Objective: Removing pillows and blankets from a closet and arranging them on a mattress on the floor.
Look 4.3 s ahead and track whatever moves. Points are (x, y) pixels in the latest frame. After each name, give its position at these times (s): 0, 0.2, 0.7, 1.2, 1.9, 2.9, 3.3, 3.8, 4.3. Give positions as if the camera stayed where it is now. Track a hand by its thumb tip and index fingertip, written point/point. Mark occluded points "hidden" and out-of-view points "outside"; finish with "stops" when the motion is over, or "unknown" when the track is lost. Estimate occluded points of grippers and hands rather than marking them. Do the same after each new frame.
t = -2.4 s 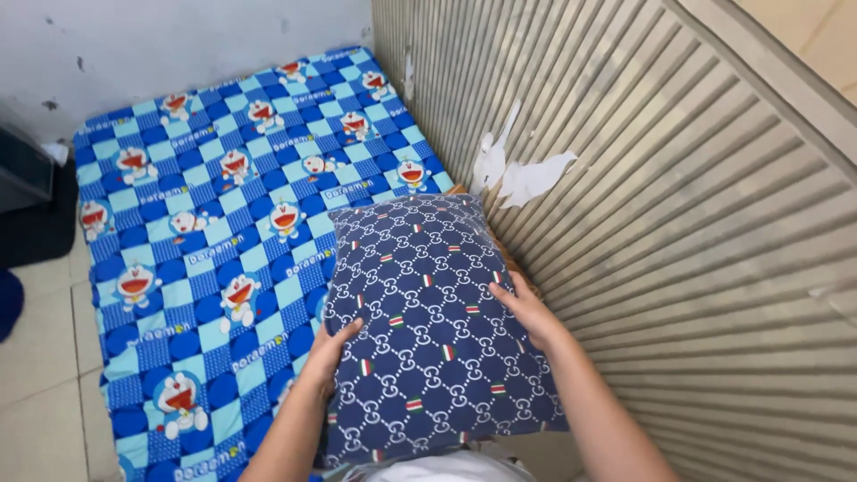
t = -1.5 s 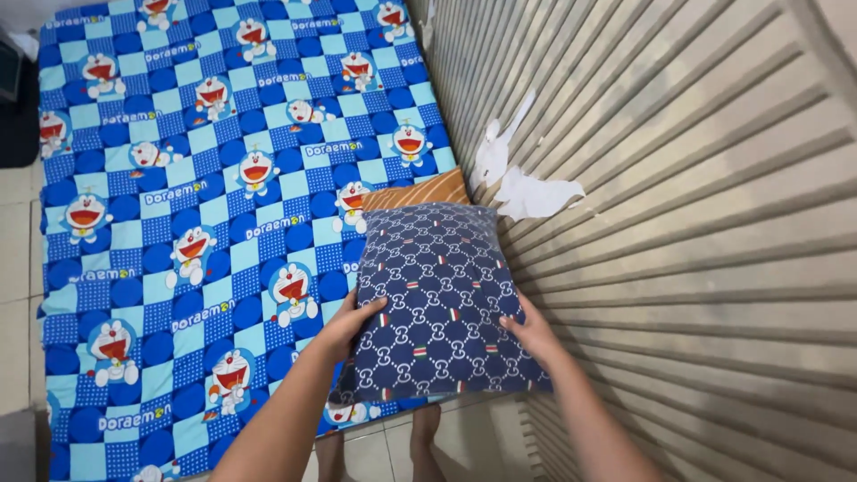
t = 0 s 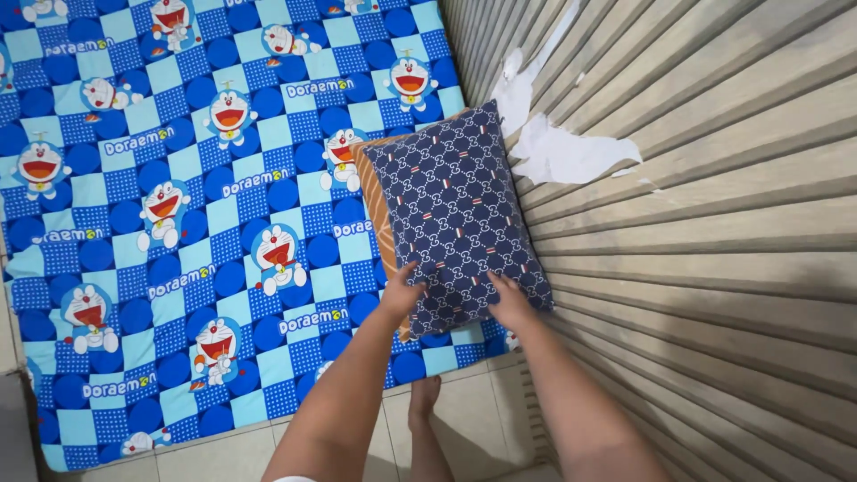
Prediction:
left hand: (424, 285)/(415, 262) (423, 284)/(414, 261) (414, 278)/(411, 256) (397, 313)/(399, 293) (339, 388)/(344, 361) outside outside outside outside
right hand: (489, 308)/(489, 268) (483, 308)/(486, 271) (492, 298)/(491, 264) (497, 322)/(491, 291) (434, 381)/(421, 355) outside/(261, 462) outside outside outside

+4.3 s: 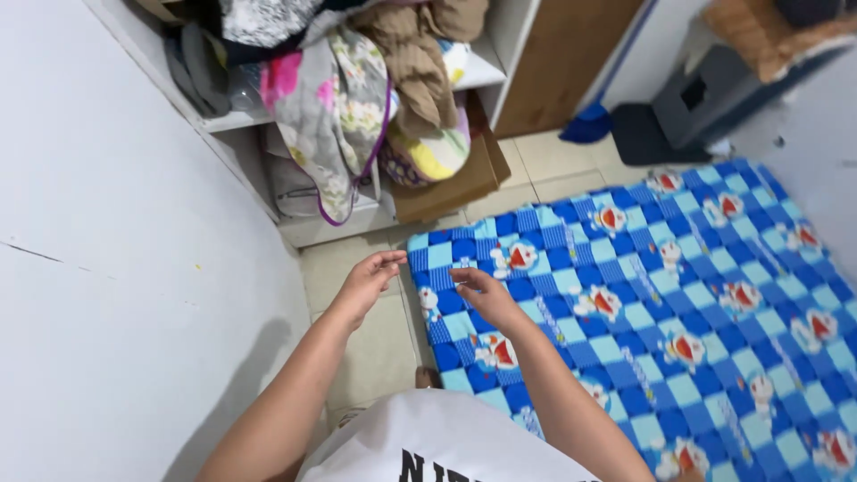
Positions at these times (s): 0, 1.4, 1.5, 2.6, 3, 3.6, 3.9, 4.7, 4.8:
white and black speckled pillow: (272, 21) (272, 21) (272, 21) outside outside outside outside outside outside
left hand: (396, 267)/(405, 257) (359, 62)/(356, 35) (361, 46)/(360, 17) outside outside outside outside outside outside
right hand: (456, 289)/(450, 273) (393, 69)/(389, 52) (395, 57)/(394, 37) outside (407, 1)/(395, 0) (440, 21)/(423, 15) (474, 34)/(457, 24) (570, 54)/(548, 45) (590, 61)/(564, 53)

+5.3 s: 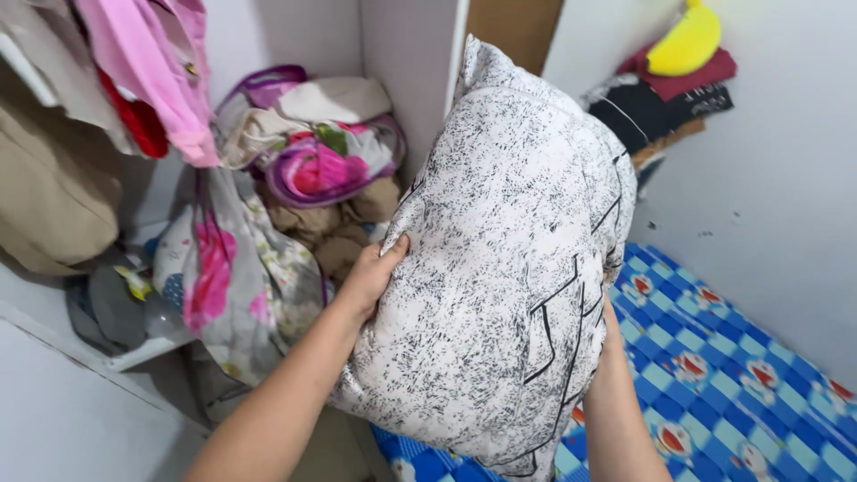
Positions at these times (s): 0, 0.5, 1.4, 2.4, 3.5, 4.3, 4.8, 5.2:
white and black speckled pillow: (493, 268) (554, 340) (580, 400) outside outside outside outside outside
left hand: (404, 238)/(417, 244) (471, 280)/(490, 287) (532, 314)/(539, 324) outside outside outside outside outside
right hand: (594, 280)/(567, 275) (685, 399)/(640, 390) outside outside outside outside outside outside

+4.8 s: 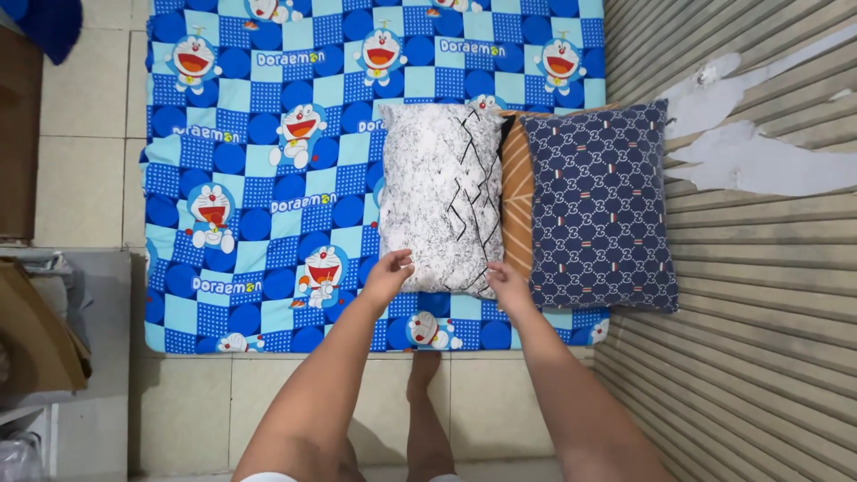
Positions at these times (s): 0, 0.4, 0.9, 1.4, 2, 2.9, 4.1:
left hand: (413, 268)/(410, 252) (410, 274)/(410, 259) (381, 295)/(382, 274) (334, 320)/(339, 294) (216, 392)/(219, 355) outside outside
right hand: (486, 277)/(487, 266) (490, 273)/(488, 265) (489, 285)/(487, 276) (459, 289)/(452, 277) (360, 329)/(352, 312) outside outside

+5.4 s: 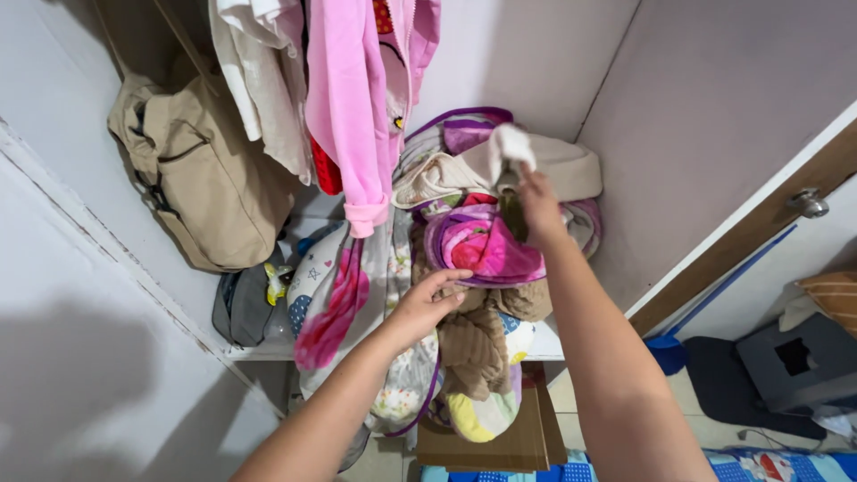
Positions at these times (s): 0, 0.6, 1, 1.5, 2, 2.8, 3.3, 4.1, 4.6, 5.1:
cream blanket with brown hearts: (509, 163) (516, 225) (518, 287) outside outside outside outside outside outside outside
left hand: (464, 297)/(470, 275) (484, 296)/(485, 285) (471, 286)/(494, 306) (576, 409)/(595, 416) outside outside outside outside outside outside
right hand: (521, 183)/(522, 164) (660, 269)/(649, 244) (735, 401)/(702, 363) outside outside outside outside outside outside outside

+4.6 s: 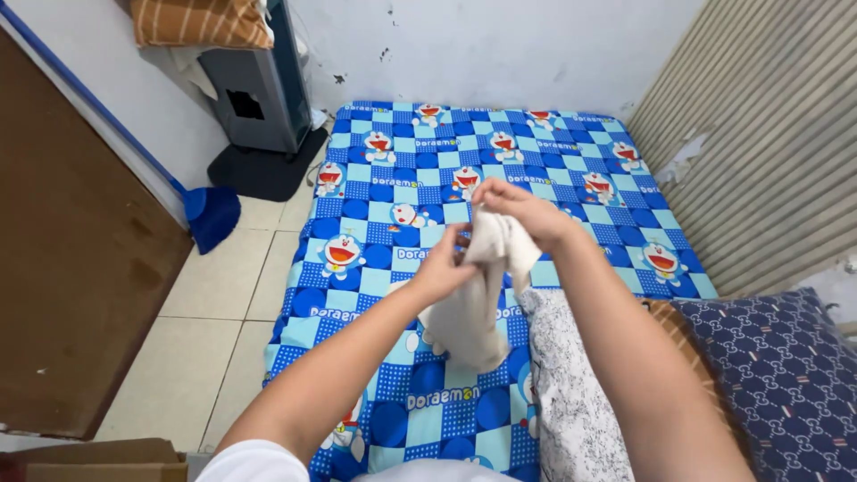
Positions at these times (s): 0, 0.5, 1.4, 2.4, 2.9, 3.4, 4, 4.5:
cream blanket with brown hearts: (475, 288) (429, 307) (461, 302) (453, 118) (434, 252) (413, 320) (411, 345) (406, 328)
left hand: (480, 273)/(474, 230) (457, 208)/(454, 204) (293, 239)/(298, 231) (268, 30)/(273, 17) (285, 285)/(299, 277) (273, 405)/(285, 401) (260, 455)/(270, 451) (267, 388)/(277, 385)
right hand: (484, 197)/(477, 202) (474, 230)/(477, 214) (600, 273)/(594, 260) (670, 94)/(665, 70) (584, 305)/(563, 289) (562, 420)/(552, 414) (558, 473)/(549, 466) (546, 413)/(545, 403)

